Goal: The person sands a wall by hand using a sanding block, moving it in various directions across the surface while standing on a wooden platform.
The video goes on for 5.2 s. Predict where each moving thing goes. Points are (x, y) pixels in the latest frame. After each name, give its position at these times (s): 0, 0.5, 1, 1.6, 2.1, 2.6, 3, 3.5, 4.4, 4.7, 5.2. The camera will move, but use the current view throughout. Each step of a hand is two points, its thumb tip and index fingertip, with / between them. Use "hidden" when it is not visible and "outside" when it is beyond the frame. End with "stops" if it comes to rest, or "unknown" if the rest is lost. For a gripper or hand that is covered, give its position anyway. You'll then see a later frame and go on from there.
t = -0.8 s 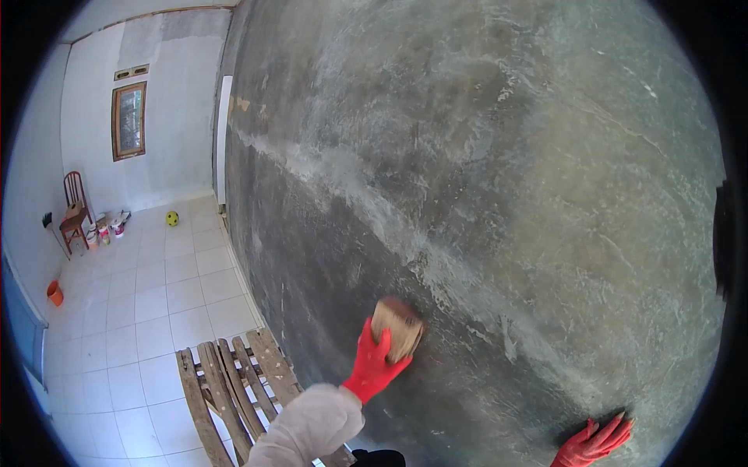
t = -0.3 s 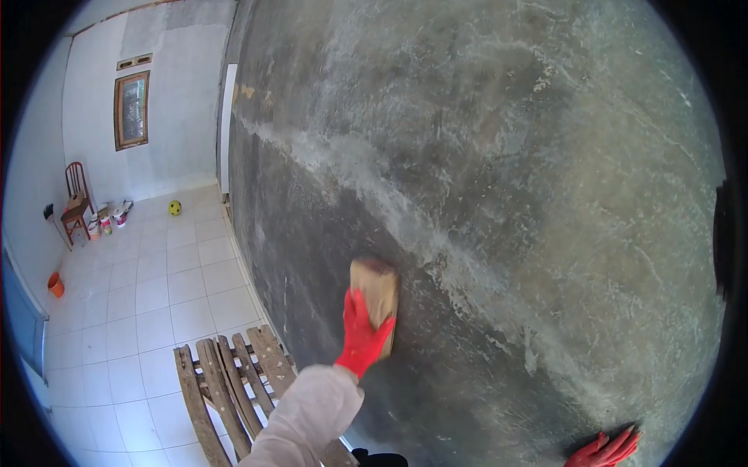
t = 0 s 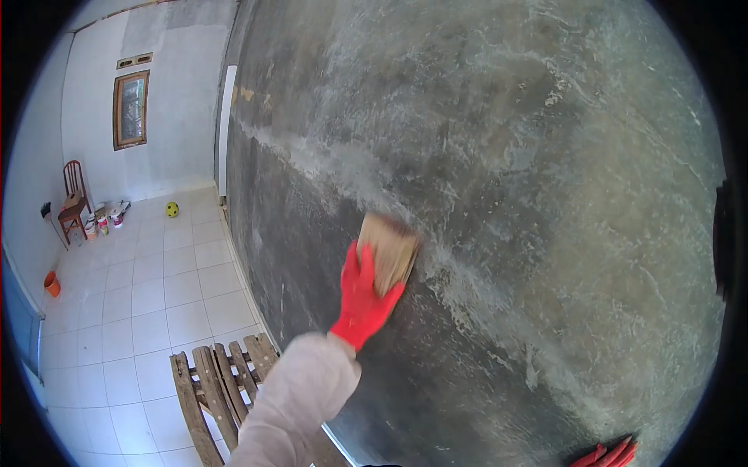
wooden sanding block: (386, 257) (354, 309) (331, 234) (333, 213) (402, 201) (428, 303) (497, 392) (644, 422) (535, 461) (669, 399) (641, 418)
left hand: (401, 283)/(366, 241) (367, 324)/(335, 290) (347, 240)/(314, 212) (348, 214)/(317, 185) (415, 226)/(388, 172) (444, 320)/(419, 275) (504, 413)/(503, 380) (627, 446)/(649, 408) outside outside outside
right hand: (605, 444)/(629, 437) (605, 442)/(629, 436) (605, 442)/(630, 436) (606, 441)/(630, 436) (606, 443)/(630, 439) (604, 444)/(630, 440) (500, 466)/(548, 462) (593, 429)/(634, 438) (493, 458)/(546, 464) unknown

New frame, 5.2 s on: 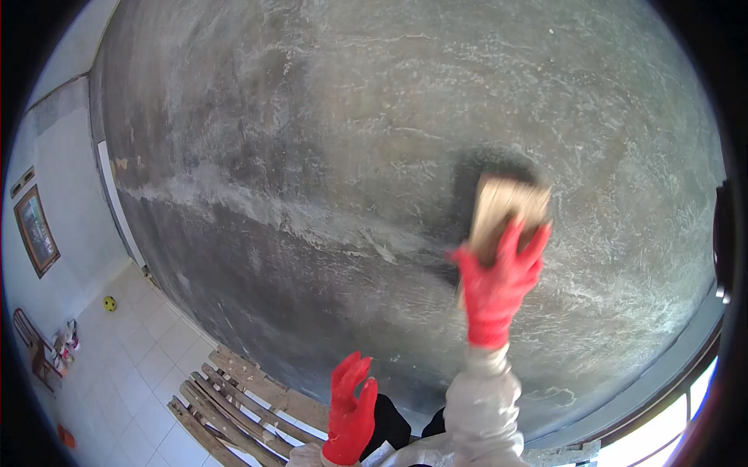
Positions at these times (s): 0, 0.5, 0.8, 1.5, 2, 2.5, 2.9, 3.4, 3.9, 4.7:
wooden sanding block: (503, 236) (444, 318) (501, 208) (495, 258) (508, 229) (490, 265) (445, 331) (441, 254) (373, 196) (336, 265)
left hand: (374, 383)/(367, 360) (370, 391)/(363, 372) (364, 382)/(355, 361) (391, 388)/(386, 369) (405, 383)/(401, 362) (416, 383)/(410, 360) (434, 391)/(419, 366) (441, 291)/(420, 266) (398, 235)/(347, 202) (354, 282)/(320, 261)
right hand: (462, 249)/(518, 210) (415, 335)/(450, 315) (465, 216)/(532, 187) (457, 272)/(510, 241) (470, 246)/(528, 207) (456, 282)/(504, 246) (419, 347)/(454, 325) (435, 280)/(460, 248) (518, 292)/(542, 275) (495, 282)/(517, 269)

